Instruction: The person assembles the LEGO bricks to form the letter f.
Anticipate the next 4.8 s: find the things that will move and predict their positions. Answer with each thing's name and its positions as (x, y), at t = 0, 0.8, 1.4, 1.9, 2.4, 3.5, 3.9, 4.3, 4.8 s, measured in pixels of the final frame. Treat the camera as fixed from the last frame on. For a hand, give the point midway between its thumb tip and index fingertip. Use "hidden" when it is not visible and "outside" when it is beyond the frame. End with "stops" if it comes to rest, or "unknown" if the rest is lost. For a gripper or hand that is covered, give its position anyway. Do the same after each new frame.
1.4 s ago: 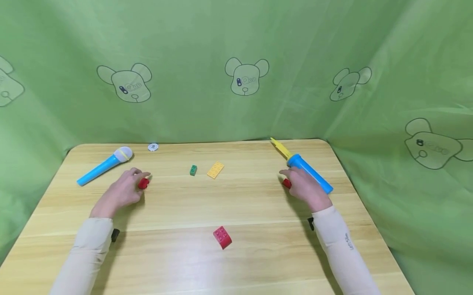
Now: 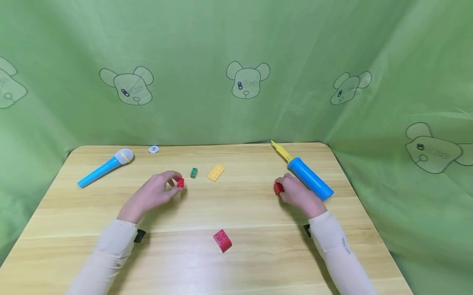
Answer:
small red LEGO brick: (180, 183) (217, 199) hidden hidden hidden hidden hidden (213, 205) (214, 206)
small red LEGO brick: (279, 188) (235, 192) (217, 201) (216, 201) (214, 204) (215, 199) stops
left hand: (195, 184) (229, 200) (228, 203) (227, 205) (227, 204) (227, 204) (230, 200) (226, 203) (226, 203)
right hand: (289, 191) (245, 190) (229, 201) (229, 201) (228, 202) (227, 201) (229, 199) (232, 176) (226, 171)

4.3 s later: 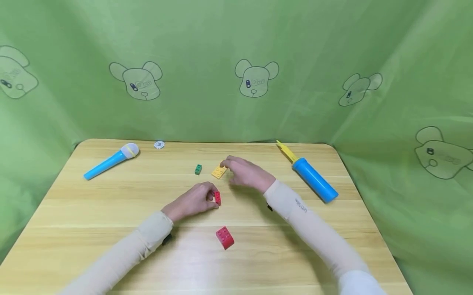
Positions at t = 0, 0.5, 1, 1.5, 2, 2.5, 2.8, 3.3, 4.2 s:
flat yellow LEGO plate: (220, 170) (219, 172) (224, 172) (228, 186) (224, 194) stops
left hand: (230, 201) (230, 201) (231, 201) (232, 200) (232, 200) (232, 200) (232, 200) (232, 199) (212, 169)
right hand: (237, 174) (231, 169) (236, 173) (239, 187) (235, 196) stops

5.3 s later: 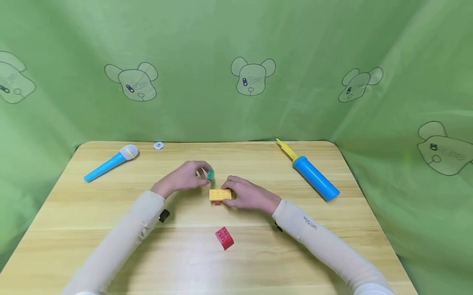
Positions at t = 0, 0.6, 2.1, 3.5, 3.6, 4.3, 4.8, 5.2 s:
small green LEGO brick: (211, 175) (217, 192) (217, 192) (217, 193) (216, 193) hidden hidden (216, 198)
curved red LEGO brick: (225, 238) (225, 238) (225, 238) (223, 234) (221, 228) (222, 191) stops
left hand: (222, 178) (229, 193) (229, 195) stops
right hand: (235, 196) (234, 196) (234, 196) (236, 231) (234, 226) (230, 191) stops

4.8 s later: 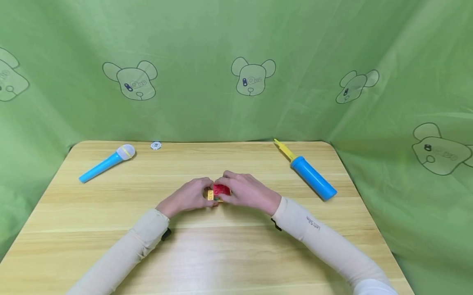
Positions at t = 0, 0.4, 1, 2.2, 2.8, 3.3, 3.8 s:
flat yellow LEGO plate: (215, 196) (215, 196) (215, 196) (222, 186) (220, 188) (218, 192) (217, 194)
small green LEGO brick: hidden (216, 198) (216, 198) (220, 182) (217, 182) (214, 187) (214, 189)
curved red LEGO brick: (221, 190) (221, 190) (221, 190) (224, 174) (221, 176) (218, 182) (218, 183)
right hand: (229, 191) (230, 191) (229, 192) (235, 174) (231, 175) (228, 179) (228, 181)

